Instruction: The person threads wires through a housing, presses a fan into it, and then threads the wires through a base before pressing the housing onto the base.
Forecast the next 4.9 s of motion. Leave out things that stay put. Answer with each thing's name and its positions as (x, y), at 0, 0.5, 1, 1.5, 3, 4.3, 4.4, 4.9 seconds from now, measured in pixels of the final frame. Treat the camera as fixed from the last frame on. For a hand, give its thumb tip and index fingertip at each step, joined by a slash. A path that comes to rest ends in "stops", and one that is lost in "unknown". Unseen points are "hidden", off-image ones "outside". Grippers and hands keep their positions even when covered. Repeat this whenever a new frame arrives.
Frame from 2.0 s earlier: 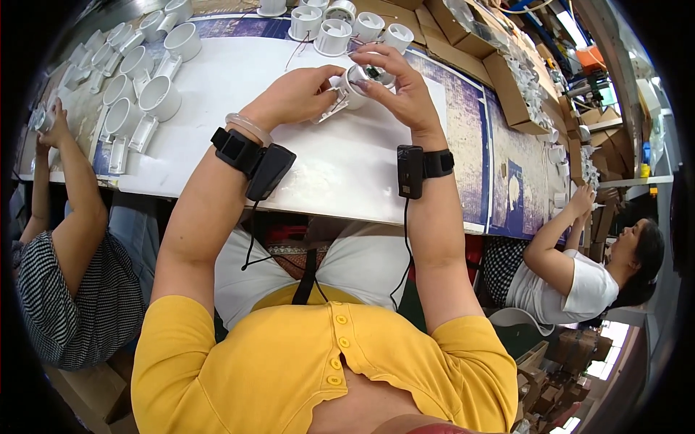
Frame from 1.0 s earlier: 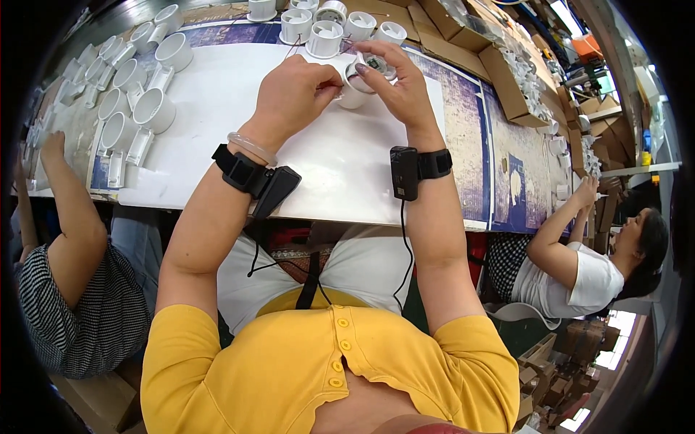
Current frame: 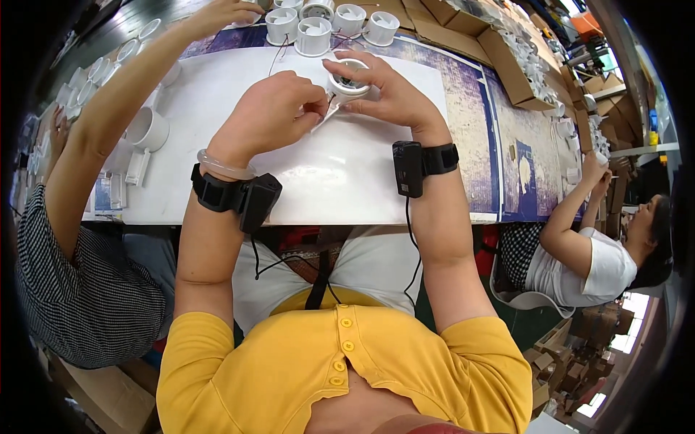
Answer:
white plastic fan housing with handle: (345, 93) (330, 100) (326, 99) (325, 99) (318, 93) (332, 82) (331, 83) (316, 69)
round white fan unit with wires: (349, 76) (342, 74) (334, 74) (331, 73) (323, 68) (334, 58) (334, 58) (317, 43)
left hand: (314, 112)/(317, 110) (312, 46)/(349, 64) (312, 47)/(339, 64) (313, 49)/(338, 64) (305, 49)/(317, 58) (343, 108)/(347, 61) (338, 107)/(347, 64) (333, 92)/(332, 48)
right hand: (343, 108)/(327, 66) (339, 91)/(321, 57) (333, 66)/(313, 60) (336, 64)/(315, 51) (332, 77)/(328, 66) (371, 49)/(362, 46) (372, 49)/(363, 47) (353, 71)/(342, 44)

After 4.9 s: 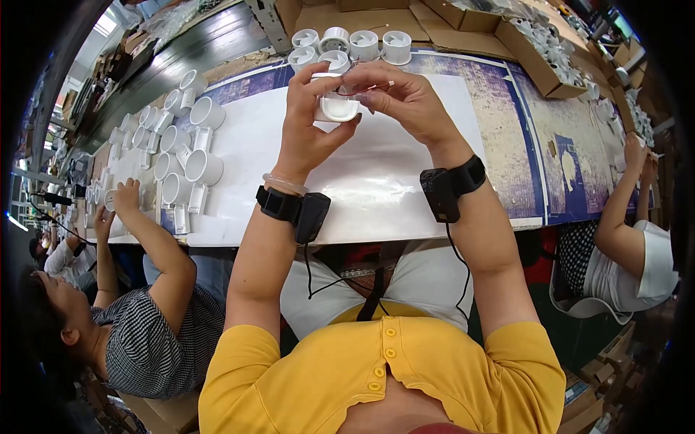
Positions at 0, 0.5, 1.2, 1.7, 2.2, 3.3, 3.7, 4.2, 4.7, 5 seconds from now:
white plastic fan housing with handle: (336, 102) (351, 111) (341, 110) (362, 119) (349, 111) (363, 120) (363, 119) (361, 118) (359, 114) (356, 120)
round white fan unit with wires: (329, 79) (353, 89) (342, 86) hidden hidden hidden hidden hidden hidden hidden
left hand: (357, 119)/(343, 81) (369, 132)/(355, 87) (368, 129)/(337, 78) (381, 140)/(357, 88) (376, 131)/(349, 85) (385, 137)/(335, 66) (387, 137)/(333, 69) (388, 137)/(333, 71) (379, 128)/(332, 67) (380, 133)/(337, 75)
right hand: (365, 99)/(351, 75) (387, 63)/(373, 57) (363, 92)/(351, 78) (363, 88)/(357, 82) (357, 98)/(346, 89) (357, 89)/(342, 94) stops

